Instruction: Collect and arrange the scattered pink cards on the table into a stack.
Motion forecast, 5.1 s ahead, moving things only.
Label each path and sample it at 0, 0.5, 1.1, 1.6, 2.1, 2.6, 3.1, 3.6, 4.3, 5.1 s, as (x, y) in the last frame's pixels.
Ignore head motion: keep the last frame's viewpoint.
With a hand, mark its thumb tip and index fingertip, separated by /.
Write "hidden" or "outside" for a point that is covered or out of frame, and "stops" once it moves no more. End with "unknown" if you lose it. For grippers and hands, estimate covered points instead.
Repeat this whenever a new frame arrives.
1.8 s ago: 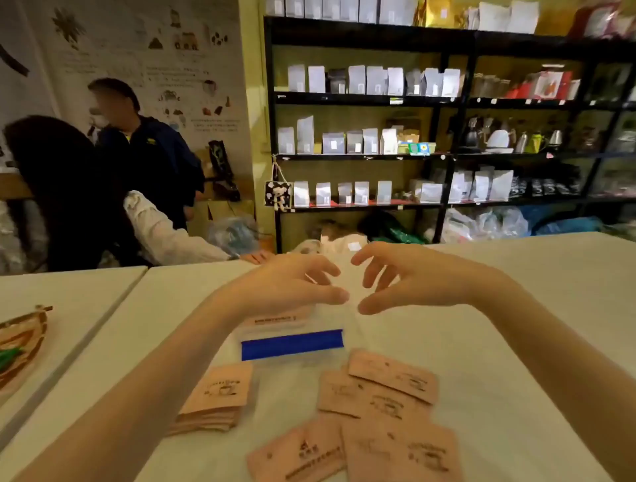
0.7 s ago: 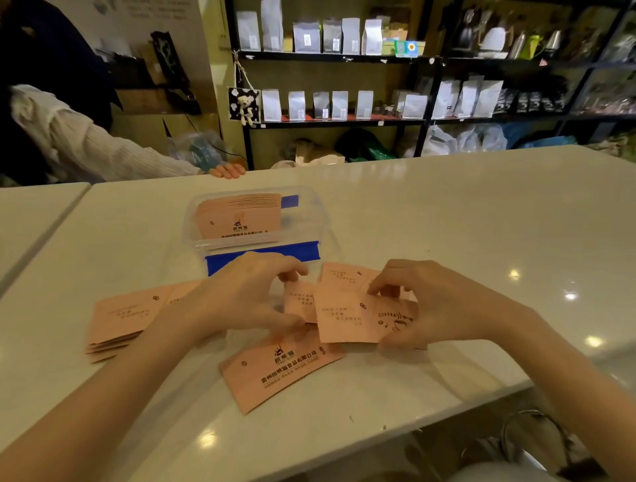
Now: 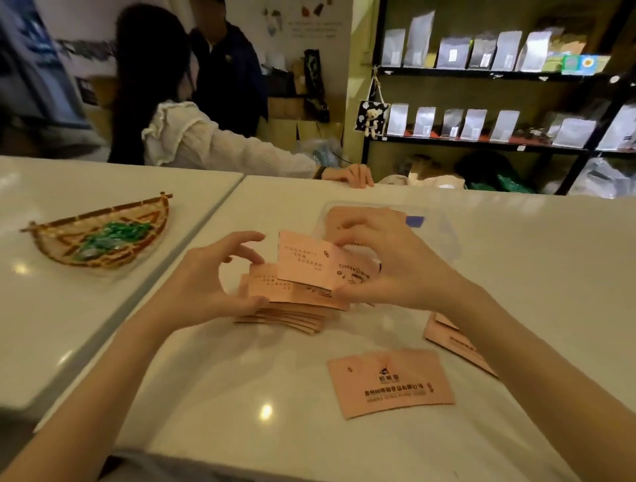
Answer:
pink card with coffee cup print: (326, 264) (284, 290) (286, 293) (286, 293) (286, 293) hidden hidden hidden hidden hidden
pink card with company logo: (391, 383) (391, 383) (391, 383) (406, 387) (405, 387) (329, 293) (285, 290) hidden hidden hidden
pink card with coffee cup print: (447, 321) (447, 321) (447, 321) (488, 329) (485, 333) (415, 261) (299, 255) (296, 281) stops
pink card with company logo: (459, 344) (459, 344) (459, 344) (459, 344) (459, 344) (459, 344) (459, 344) (459, 344) (488, 350) (464, 300)
left hand: (272, 304)/(275, 237) (263, 321)/(262, 242) (421, 367)/(420, 277) (417, 419)/(402, 338) (412, 417)/(413, 352) (332, 321)/(333, 270) (292, 307)/(305, 257) (305, 299)/(306, 248) (481, 367)/(493, 311) (441, 313)/(450, 245)
right hand: (329, 292)/(326, 242) (290, 306)/(290, 267) (407, 291)/(411, 232) (471, 348)/(485, 304) (472, 348)/(475, 311) (402, 271)/(399, 237) (288, 267)/(301, 242) (296, 287)/(306, 247) (485, 364)/(492, 310) (473, 329)/(470, 280)

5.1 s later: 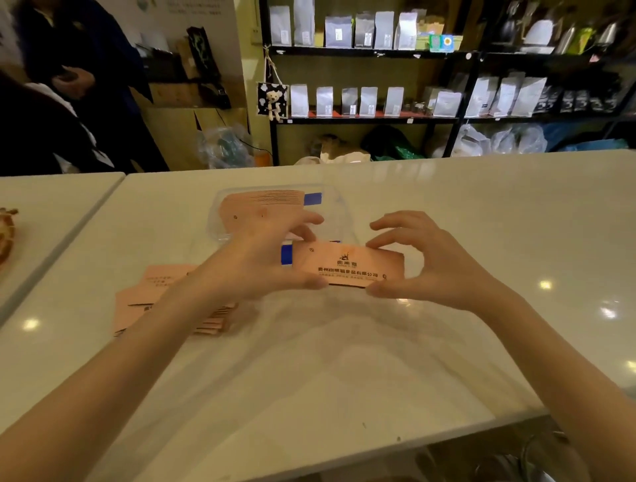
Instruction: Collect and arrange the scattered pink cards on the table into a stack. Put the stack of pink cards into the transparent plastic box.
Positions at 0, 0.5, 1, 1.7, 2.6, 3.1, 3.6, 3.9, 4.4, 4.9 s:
stack of pink cards: (164, 303) (164, 303) (164, 303) (184, 303) (209, 296) (267, 298) stops
pink card with company logo: (348, 265) (182, 252) (163, 294) (180, 305) (208, 312) (266, 318) (272, 319) hidden hidden hidden
left hand: (332, 283)/(333, 215) (160, 276)/(168, 232) (144, 323)/(152, 283) (146, 313)/(158, 281) (185, 326)/(180, 274) (244, 332)/(248, 269) (249, 331)/(237, 262) (266, 330)/(246, 274) (252, 330)/(243, 275) (250, 328)/(245, 279)
right hand: (363, 290)/(356, 245) (204, 272)/(205, 230) (184, 315)/(182, 270) (197, 305)/(208, 283) (229, 308)/(222, 278) (285, 319)/(281, 268) (292, 326)/(297, 275) (273, 324)/(283, 259) (299, 326)/(302, 266) (301, 320)/(299, 272)

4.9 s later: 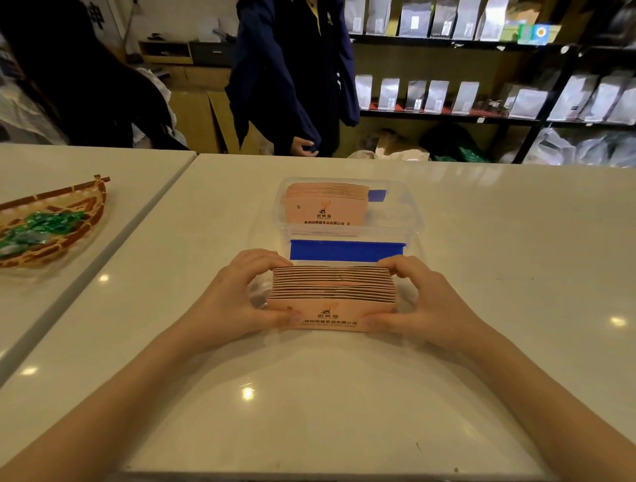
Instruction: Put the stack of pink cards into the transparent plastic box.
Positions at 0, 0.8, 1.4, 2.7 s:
stack of pink cards: (332, 296) (330, 174) (330, 208) (331, 213)
left hand: (310, 321)/(309, 271) (301, 189)/(305, 148) (310, 220)/(311, 189) (306, 217)/(307, 197)
right hand: (361, 322)/(361, 271) (358, 189)/(356, 154) (347, 220)/(354, 189) (360, 225)/(356, 192)

